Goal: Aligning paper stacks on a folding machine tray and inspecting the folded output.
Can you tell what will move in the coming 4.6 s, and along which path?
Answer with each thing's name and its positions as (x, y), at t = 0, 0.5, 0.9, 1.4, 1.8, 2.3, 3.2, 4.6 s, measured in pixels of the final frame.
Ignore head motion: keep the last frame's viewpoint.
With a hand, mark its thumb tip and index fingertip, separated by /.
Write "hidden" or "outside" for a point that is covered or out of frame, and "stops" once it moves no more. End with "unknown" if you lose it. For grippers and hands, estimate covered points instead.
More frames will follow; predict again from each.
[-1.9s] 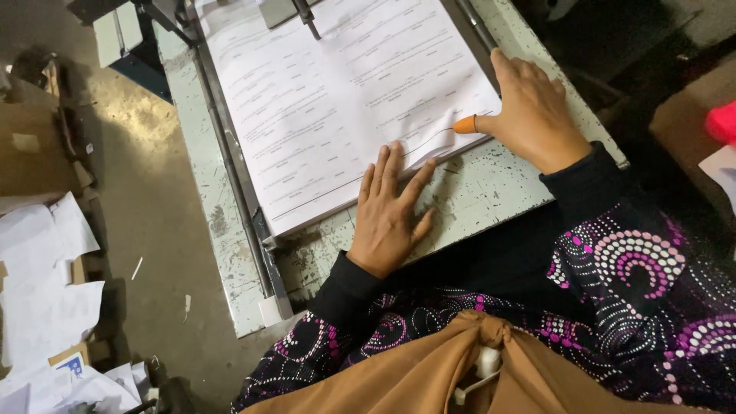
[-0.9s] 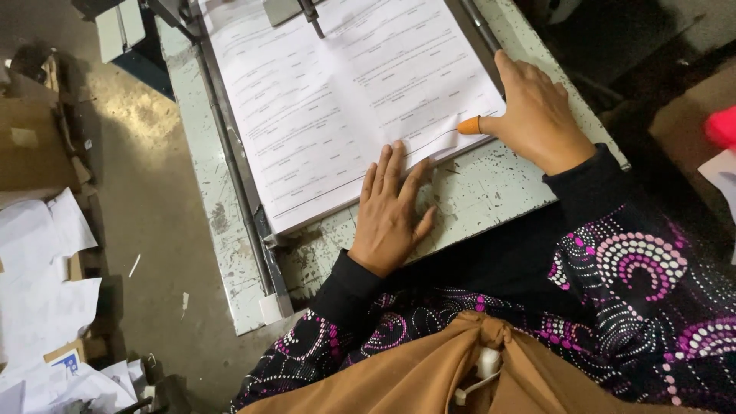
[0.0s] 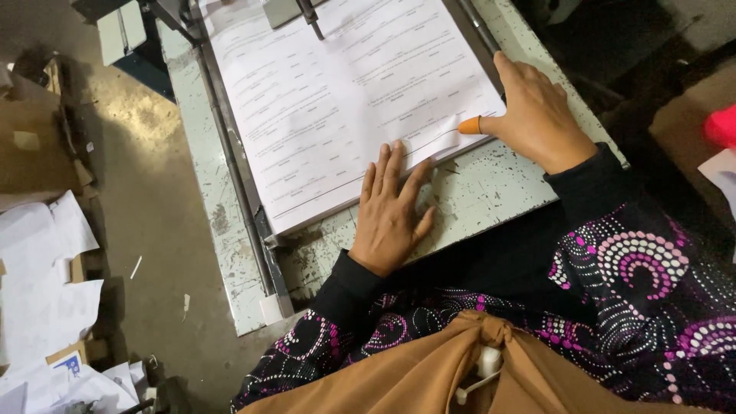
stack of printed white paper sheets: (346, 94) (346, 95) (345, 94) (345, 95) (346, 95) (346, 95) (388, 98) (386, 107)
left hand: (434, 204)/(430, 159) (434, 205)/(432, 159) (434, 206)/(429, 157) (436, 206)/(433, 160) (434, 206)/(426, 157) (435, 207)/(434, 161) (450, 209)/(444, 160) (432, 216)/(429, 168)
right hand: (461, 127)/(499, 52) (462, 129)/(501, 52) (461, 127)/(501, 52) (461, 129)/(499, 52) (465, 129)/(501, 50) (463, 129)/(501, 52) (443, 126)/(505, 53) (441, 128)/(474, 66)

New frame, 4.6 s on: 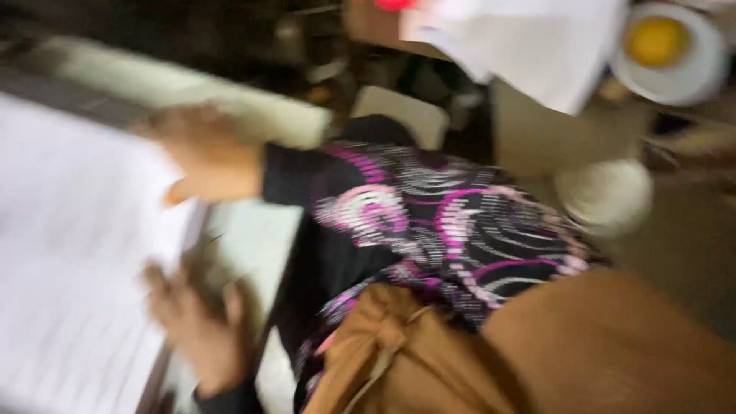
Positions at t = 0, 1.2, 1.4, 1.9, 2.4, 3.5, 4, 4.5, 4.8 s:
stack of printed white paper sheets: (63, 259) outside outside stops
left hand: (233, 288)/(178, 263) (209, 281)/(138, 262) (207, 280)/(136, 265) (208, 285)/(150, 261) (205, 283)/(141, 265) (206, 285)/(150, 260) stops
right hand: (169, 207)/(130, 138) (125, 197)/(119, 118) (149, 200)/(115, 119) (152, 210)/(116, 117) stops

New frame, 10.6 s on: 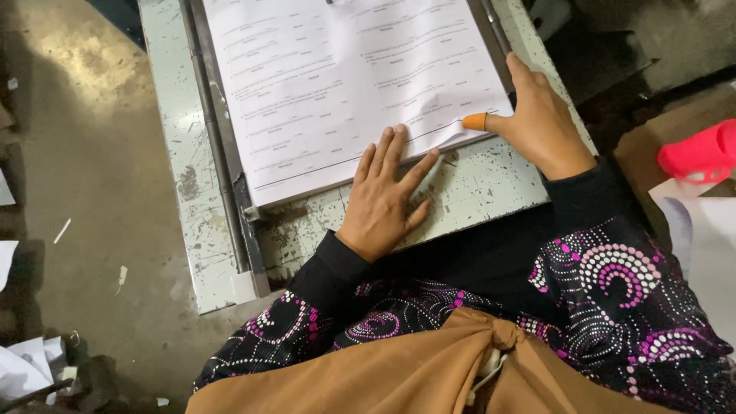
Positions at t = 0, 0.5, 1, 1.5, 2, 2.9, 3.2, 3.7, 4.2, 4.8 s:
right hand: (464, 123)/(515, 51) (478, 122)/(516, 53) (467, 120)/(516, 51) (473, 118)/(516, 53) (466, 119)/(517, 52) (472, 122)/(517, 52) stops

